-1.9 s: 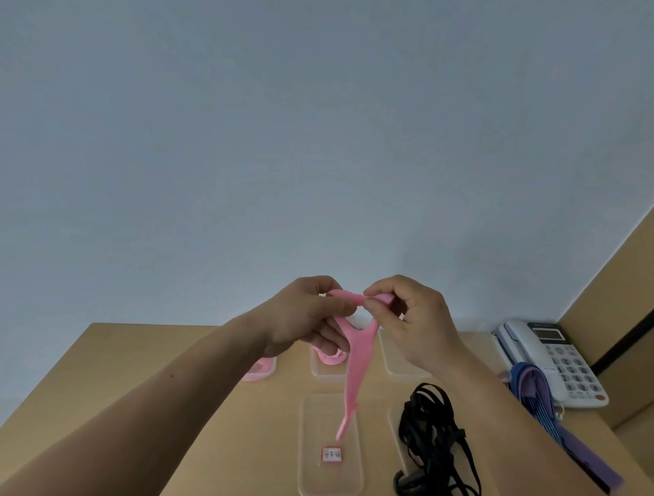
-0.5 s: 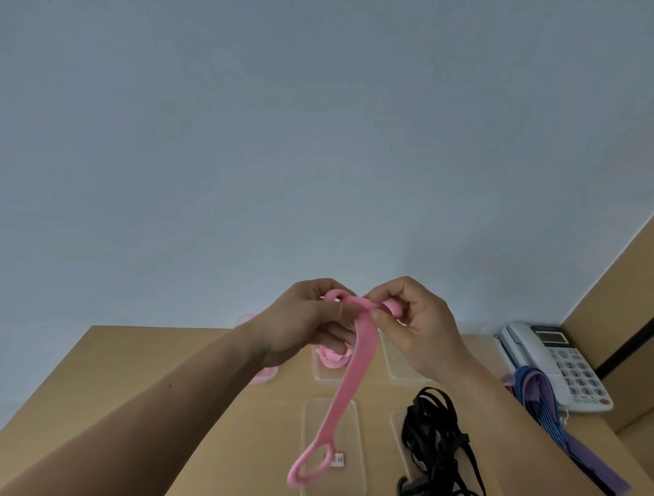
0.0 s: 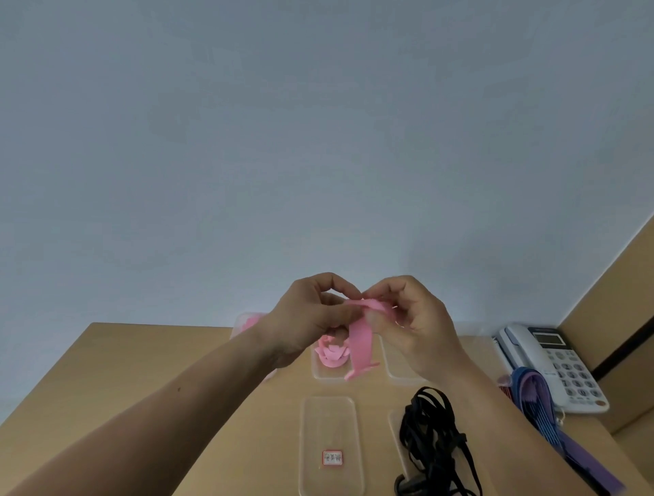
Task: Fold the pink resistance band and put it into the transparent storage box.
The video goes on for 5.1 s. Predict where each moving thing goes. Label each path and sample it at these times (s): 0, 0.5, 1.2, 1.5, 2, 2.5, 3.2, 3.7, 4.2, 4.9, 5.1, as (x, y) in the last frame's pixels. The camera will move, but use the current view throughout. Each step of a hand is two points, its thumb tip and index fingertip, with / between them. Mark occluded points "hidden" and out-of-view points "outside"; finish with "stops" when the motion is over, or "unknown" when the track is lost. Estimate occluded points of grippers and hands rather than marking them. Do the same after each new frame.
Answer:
pink resistance band: (362, 327) (366, 350) (367, 351) (372, 344) (371, 349) (363, 340) (365, 328) (371, 346) (375, 345) (374, 343) (370, 329)
left hand: (357, 315)/(356, 306) (368, 322)/(361, 304) (379, 312)/(374, 315) (368, 329)/(367, 307) (371, 327)/(355, 316) (365, 311)/(356, 309) (364, 333)/(355, 316) (377, 324)/(368, 313) (383, 334)/(373, 304) (378, 317)/(370, 320) (373, 324)/(369, 305)
right hand: (368, 313)/(371, 292) (376, 313)/(374, 300) (376, 325)/(376, 304) (378, 327)/(369, 310) (372, 317)/(370, 303) (361, 321)/(364, 302) (368, 323)/(369, 307) (367, 340)/(374, 302) (380, 311)/(374, 320) (368, 331)/(380, 303) (378, 317)/(374, 301)

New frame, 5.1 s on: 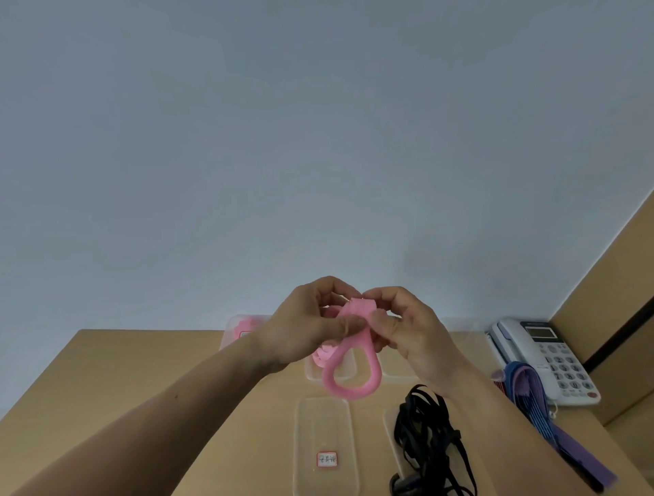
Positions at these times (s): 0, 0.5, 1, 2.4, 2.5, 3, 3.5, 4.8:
pink resistance band: (359, 329) (352, 317) (354, 326) (348, 311) (353, 310) (368, 305) (360, 327) (295, 351)
left hand: (362, 324)/(358, 305) (342, 328)/(344, 310) (351, 334)/(352, 314) (346, 328)/(343, 302) (351, 329)/(348, 301) (355, 310)/(344, 304) (360, 308)/(362, 301) (288, 335)/(296, 336)
right hand: (366, 317)/(363, 300) (353, 320)/(357, 304) (353, 345)/(357, 299) (358, 320)/(358, 295) (360, 317)/(355, 297) (382, 295)/(379, 319) (361, 306)/(357, 324) (300, 364)/(312, 346)

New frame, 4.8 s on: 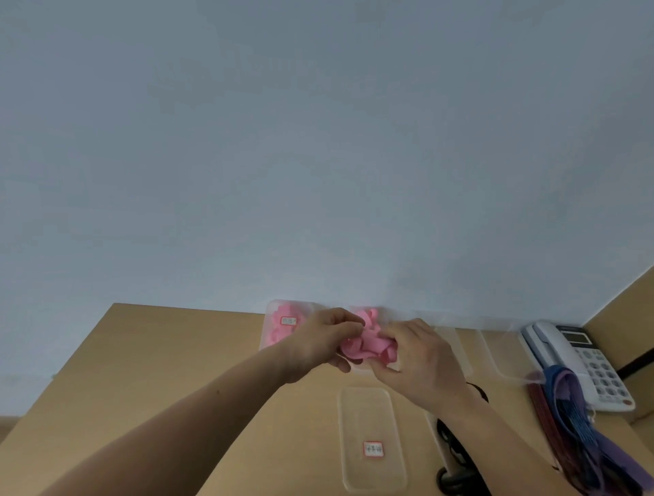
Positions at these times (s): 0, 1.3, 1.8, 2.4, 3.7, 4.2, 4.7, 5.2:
pink resistance band: (368, 346) (363, 361) (369, 364) (368, 358) (375, 362) stops
transparent lid with label: (371, 438) (371, 438) (371, 438) (371, 438) (368, 401) (371, 337) (369, 341) (370, 353)
left hand: (358, 328)/(363, 330) (365, 360)/(366, 351) (364, 353)/(367, 345) (353, 358)/(358, 342) (333, 379)/(329, 370) (345, 325)/(340, 318) (342, 329)/(342, 328) (341, 342)/(342, 343)
right hand: (370, 359)/(381, 341) (364, 365)/(360, 344) (386, 366)/(388, 365) (383, 361)/(378, 347) (379, 385)/(383, 387) (383, 320)/(388, 327) (383, 323)/(386, 328) (387, 338)/(388, 340)

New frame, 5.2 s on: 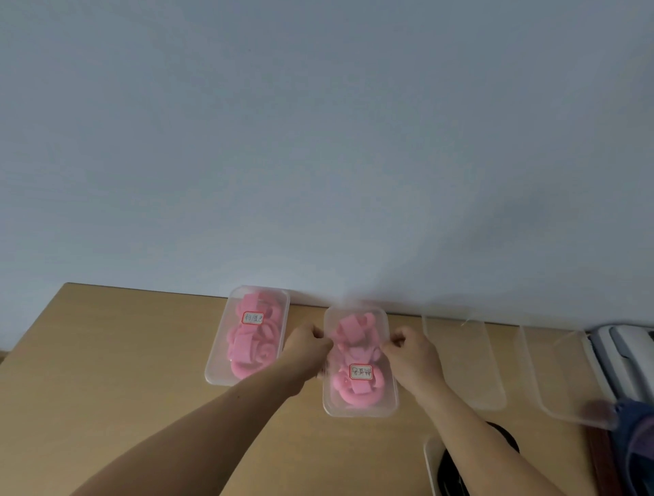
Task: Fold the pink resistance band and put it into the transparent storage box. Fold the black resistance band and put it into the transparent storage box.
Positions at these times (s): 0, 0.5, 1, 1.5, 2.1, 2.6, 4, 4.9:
transparent lid with label: (360, 362) (361, 359) (365, 359) (361, 353) (358, 356) (360, 357) (367, 346) (399, 422)
black resistance band: (465, 468) (465, 468) (465, 468) (465, 468) (465, 468) (465, 468) (465, 468) outside
left hand: (321, 345)/(324, 345) (323, 349)/(327, 343) (362, 345)/(345, 306) (367, 350)/(349, 308) (370, 346)/(349, 304) (368, 345)/(351, 304) (369, 354)/(357, 307) (440, 483)/(446, 460)
right hand: (386, 341)/(387, 344) (389, 336)/(388, 344) (391, 340)/(388, 344) (380, 303)/(383, 318) (389, 347)/(388, 364) (386, 389)/(386, 393) (387, 339)/(394, 357) outside/(510, 477)

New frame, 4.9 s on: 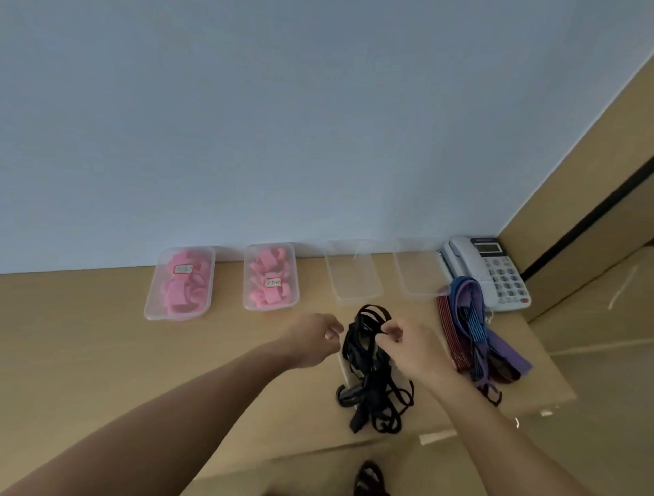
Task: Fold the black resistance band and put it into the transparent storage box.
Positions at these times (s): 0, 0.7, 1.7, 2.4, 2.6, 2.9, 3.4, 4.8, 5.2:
black resistance band: (372, 360) (442, 352) (576, 267) (592, 267) (569, 263) (570, 268) (587, 255) (543, 253) (546, 237)
left hand: (335, 338)/(341, 329) (359, 314)/(359, 315) (409, 194)/(405, 201) (432, 199)/(427, 210) (421, 194)/(406, 202) (391, 229)/(417, 218) (436, 201)/(423, 222) (380, 205)/(400, 205) (411, 195)/(407, 192)
right hand: (377, 334)/(380, 326) (371, 311)/(368, 304) (452, 174)/(433, 228) (461, 182)/(439, 231) (452, 189)/(426, 225) (462, 181)/(433, 214) (465, 172)/(429, 206) (448, 167)/(405, 211) (443, 179)/(414, 205)

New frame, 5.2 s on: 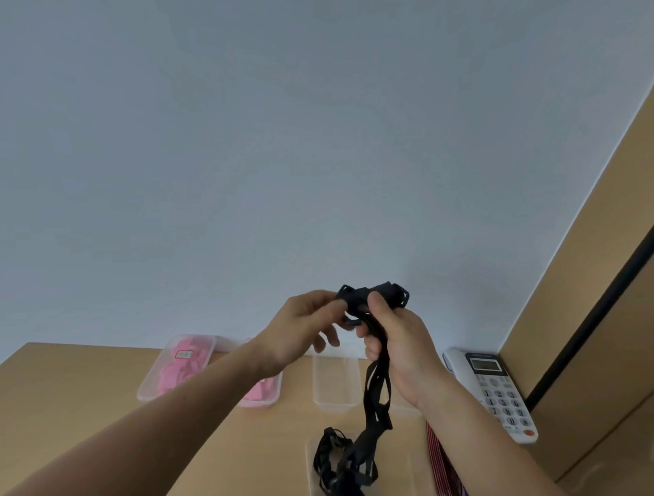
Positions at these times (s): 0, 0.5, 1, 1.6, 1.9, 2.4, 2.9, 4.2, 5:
black resistance band: (380, 348) (373, 351) (372, 343) (375, 347) (372, 337) (369, 335) (370, 329) (367, 339) (371, 339)
left hand: (341, 306)/(348, 303) (327, 315)/(339, 302) (345, 311)/(343, 308) (331, 321)/(357, 302) (345, 307)/(352, 326) (318, 321)/(332, 309) (348, 319)/(355, 325) (329, 317)/(358, 293) (353, 322)/(350, 325)
right hand: (370, 295)/(351, 314) (365, 295)/(341, 325) (363, 297)/(350, 320) (371, 297)/(348, 316) (369, 293)/(349, 319) (367, 295)/(339, 325) (365, 300)/(362, 332) (375, 298)/(339, 319) (372, 301)/(341, 338)

